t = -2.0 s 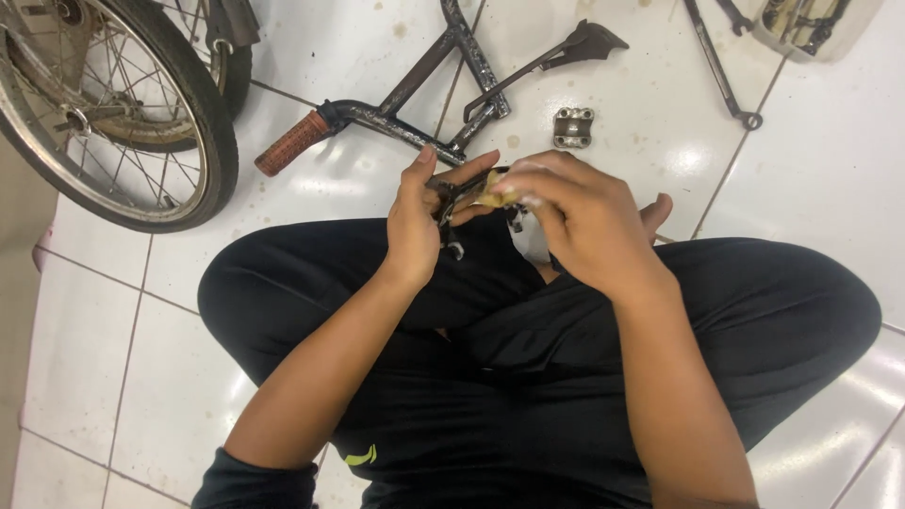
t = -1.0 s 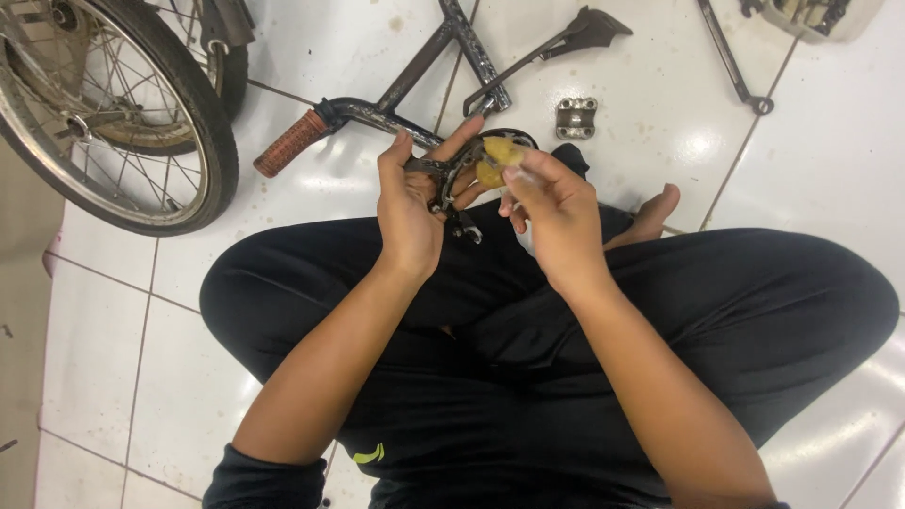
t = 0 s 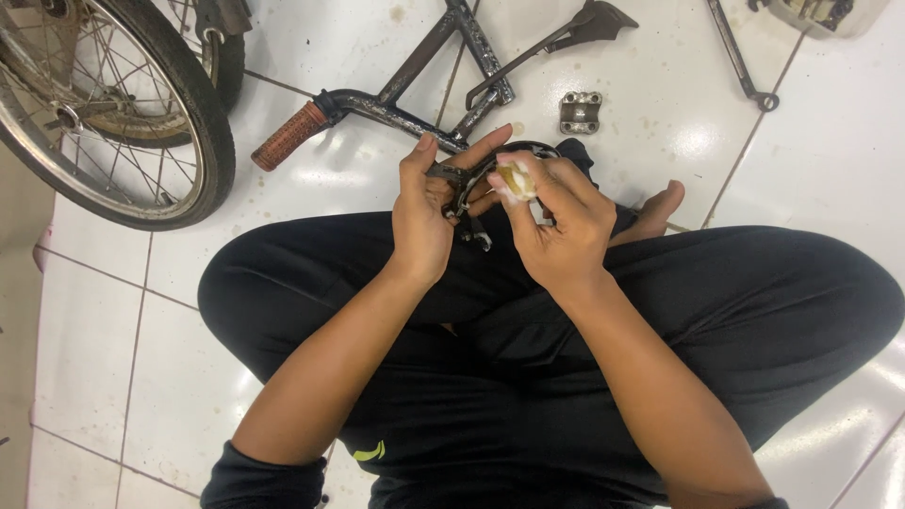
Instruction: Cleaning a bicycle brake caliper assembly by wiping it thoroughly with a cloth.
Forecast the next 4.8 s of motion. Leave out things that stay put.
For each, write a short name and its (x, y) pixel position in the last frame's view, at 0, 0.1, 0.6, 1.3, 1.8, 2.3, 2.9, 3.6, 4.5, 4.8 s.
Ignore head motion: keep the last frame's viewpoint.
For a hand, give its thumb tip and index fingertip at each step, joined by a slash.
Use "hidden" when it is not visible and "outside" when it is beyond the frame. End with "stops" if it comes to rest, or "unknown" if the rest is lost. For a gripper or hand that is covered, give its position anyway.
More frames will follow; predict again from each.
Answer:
black bicycle brake caliper: (472, 173) (472, 172) (463, 151) (464, 145) (468, 150) (464, 156) (458, 164) (466, 170) (467, 154) (465, 167)
small yellow sponge: (515, 180) (516, 182) (515, 173) (549, 162) (578, 144) (519, 166) (496, 169) (504, 172) (517, 168) (506, 170)
left hand: (423, 134)/(509, 120) (417, 133)/(505, 119) (393, 131)/(476, 108) (396, 124)/(475, 109) (387, 120)/(478, 114) (391, 122)/(477, 113) (399, 126)/(483, 121) (412, 132)/(496, 126) (401, 125)/(484, 114) (407, 130)/(487, 122)
right hand: (496, 170)/(505, 142) (496, 170)/(510, 141) (507, 169)/(515, 134) (533, 157)/(526, 159) (556, 137)/(559, 119) (529, 157)/(520, 145) (502, 166)/(490, 139) (484, 165)/(494, 140) (501, 168)/(512, 146) (493, 170)/(500, 142)

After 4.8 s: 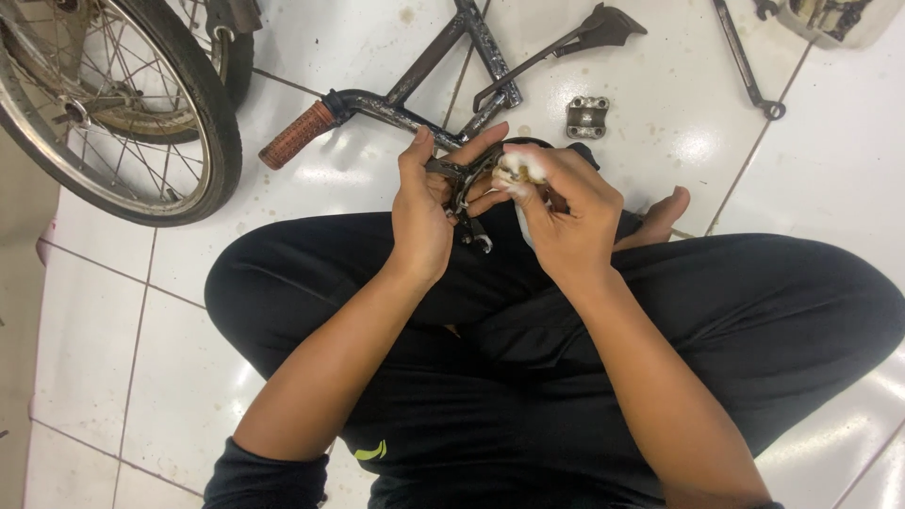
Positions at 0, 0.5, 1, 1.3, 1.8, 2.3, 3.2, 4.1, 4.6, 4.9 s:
black bicycle brake caliper: (475, 168) (475, 154) (470, 132) (458, 117) (427, 101) (425, 109) (424, 109) (403, 104) (391, 132) (396, 144)
small yellow sponge: (518, 173) (523, 170) (495, 183) (457, 210) (497, 169) (479, 187) (511, 154) (555, 125) (516, 171) (508, 176)
left hand: (420, 131)/(498, 125) (410, 122)/(492, 115) (392, 120)/(476, 100) (369, 121)/(456, 88) (337, 125)/(418, 74) (327, 123)/(417, 75) (323, 131)/(410, 78) (303, 116)/(391, 74) (295, 109)/(381, 102) (307, 110)/(398, 114)
right hand: (505, 172)/(512, 145) (510, 167)/(519, 143) (503, 188)/(496, 157) (480, 208)/(448, 196) (505, 190)/(499, 159) (495, 199)/(494, 173) (542, 167)/(528, 157) (574, 148)/(574, 121) (559, 172)/(555, 151) (543, 179)/(544, 158)

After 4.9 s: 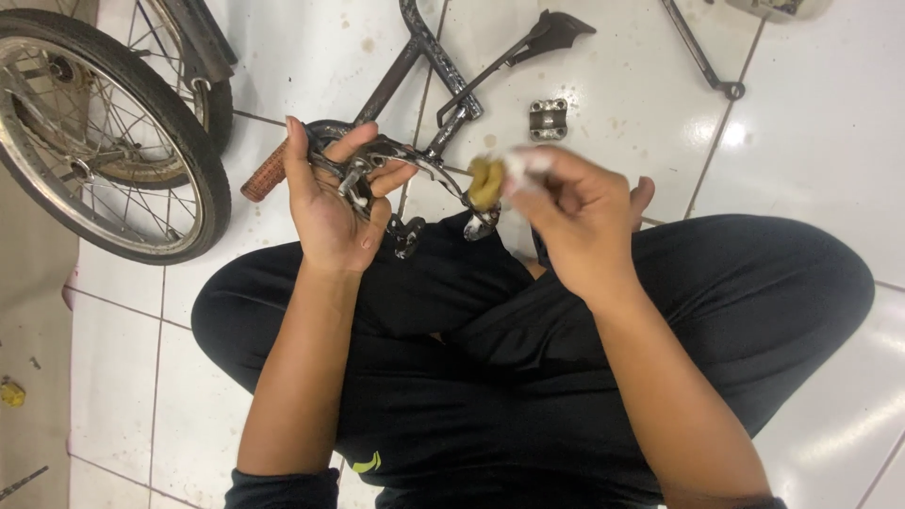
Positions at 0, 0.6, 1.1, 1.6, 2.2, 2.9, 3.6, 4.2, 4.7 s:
black bicycle brake caliper: (369, 160) (378, 153) (388, 156) (385, 144) (391, 142) (390, 129) (414, 126) (420, 142) (407, 141)
small yellow sponge: (486, 181) (477, 185) (485, 178) (518, 145) (515, 148) (510, 181) stops
dark navy cloth: (536, 158) (536, 158) (536, 158) (536, 158) (536, 158) (536, 158) (560, 160) (561, 145) (564, 156)
left hand: (284, 137)/(368, 132) (289, 138)/(384, 123) (297, 142)/(398, 122) (289, 144)/(388, 113) (297, 144)/(396, 117) (297, 140)/(379, 105) (323, 137)/(406, 109) (331, 141)/(415, 115) (315, 143)/(402, 115)
right hand: (504, 179)/(502, 159) (488, 192)/(480, 162) (481, 187)/(479, 150) (518, 158)/(510, 139) (514, 159)/(505, 148) (533, 198)/(531, 178) (573, 193)/(603, 180) (555, 162)/(582, 188) (582, 155)/(578, 176)

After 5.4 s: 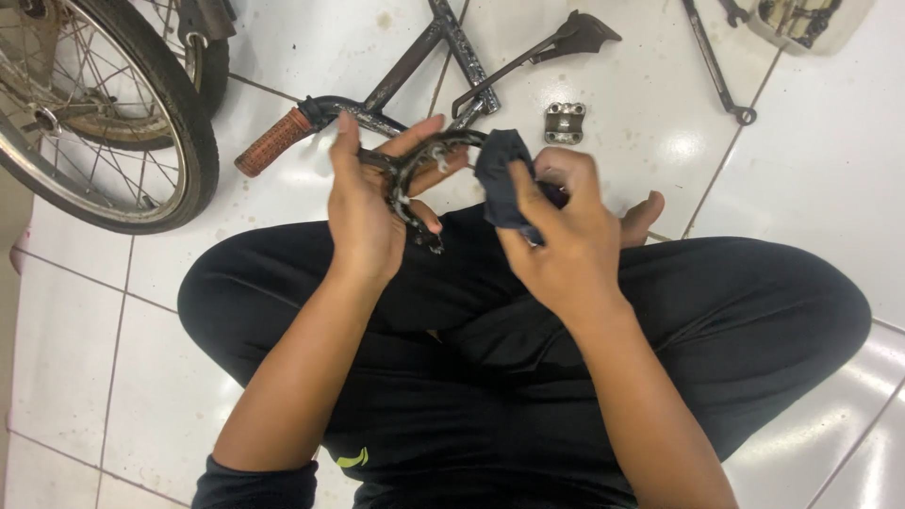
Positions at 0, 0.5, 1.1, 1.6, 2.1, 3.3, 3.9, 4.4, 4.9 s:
black bicycle brake caliper: (428, 150) (443, 156) (434, 184) (436, 177) (438, 172) (481, 164) (472, 180) (481, 180) (482, 174)
dark navy cloth: (508, 181) (516, 175) (486, 185) (497, 195) (471, 197) (508, 259) (499, 240) (503, 250) (510, 253)
left hand: (337, 124)/(441, 119) (353, 127)/(455, 132) (385, 130)/(461, 159) (379, 125)/(468, 142) (389, 138)/(465, 132) (423, 204)/(499, 161) (412, 190)/(464, 129) (420, 194)/(476, 132) (422, 185)/(480, 122)
right hand: (512, 213)/(513, 173) (489, 207)/(506, 169) (473, 216)/(480, 182) (479, 211)/(493, 179) (495, 192)/(486, 159) (498, 193)/(510, 245) (516, 187)/(512, 246) (497, 200)/(493, 242) (508, 193)/(504, 214)

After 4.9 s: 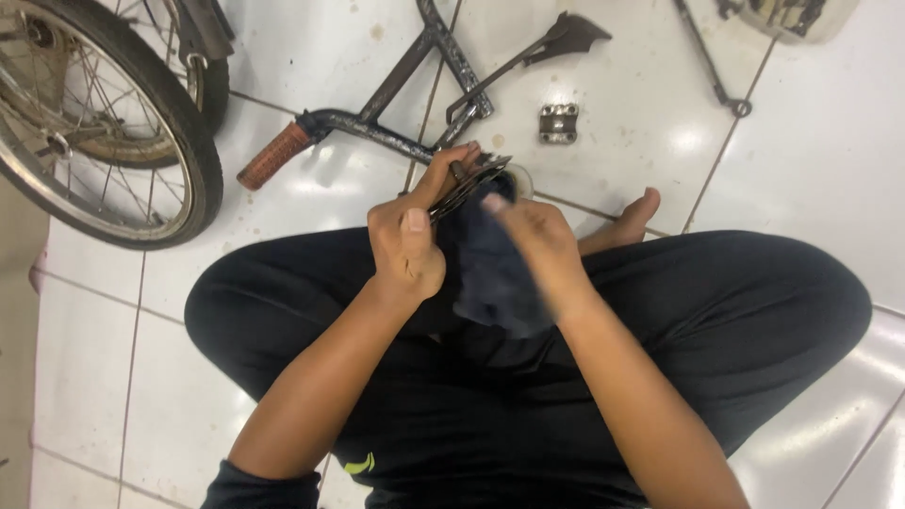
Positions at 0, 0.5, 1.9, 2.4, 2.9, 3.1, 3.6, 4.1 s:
black bicycle brake caliper: (467, 187) (466, 194) (448, 199) (436, 174) (458, 194) (455, 187) (436, 172) (426, 165)
dark navy cloth: (495, 262) (496, 276) (490, 247) (551, 192) (483, 264) (499, 247) (470, 251) (491, 264)
left hand: (408, 200)/(463, 137) (423, 195)/(478, 155) (373, 201)/(441, 152) (340, 168)/(433, 131) (381, 181)/(463, 144) (371, 176)/(453, 133) (344, 164)/(432, 125) (331, 158)/(422, 115)
right hand: (499, 203)/(497, 223) (491, 207)/(494, 218) (485, 243)/(504, 235) (545, 197)/(558, 183) (524, 220)/(505, 230) (529, 215)/(508, 223) (493, 228)/(488, 261) (531, 230)/(506, 258)

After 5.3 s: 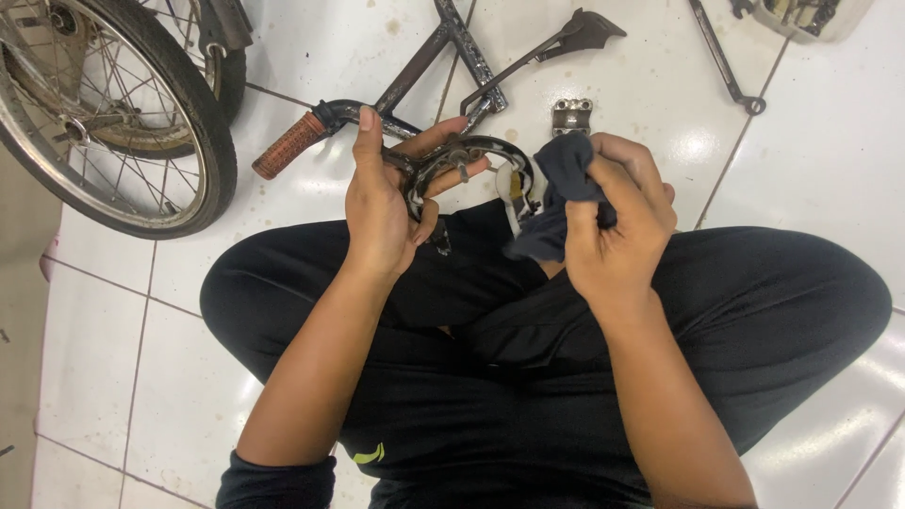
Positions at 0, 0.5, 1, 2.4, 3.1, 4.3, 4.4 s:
black bicycle brake caliper: (452, 154) (464, 171) (456, 170) (436, 148) (446, 150) stops
dark navy cloth: (560, 191) (529, 188) (533, 197) (522, 189) (515, 168) (495, 212) (489, 220)
left hand: (357, 115)/(464, 126) (400, 128)/(472, 142) (372, 130)/(458, 123) (341, 130)/(441, 120) (349, 140)/(446, 120) (332, 175)/(433, 140) (335, 169)/(438, 138)
right hand: (574, 182)/(574, 158) (546, 201)/(536, 174) (550, 196)/(529, 177) (537, 192)/(522, 174) (518, 185)/(505, 159) (503, 196)/(499, 167) (497, 206)/(495, 180)

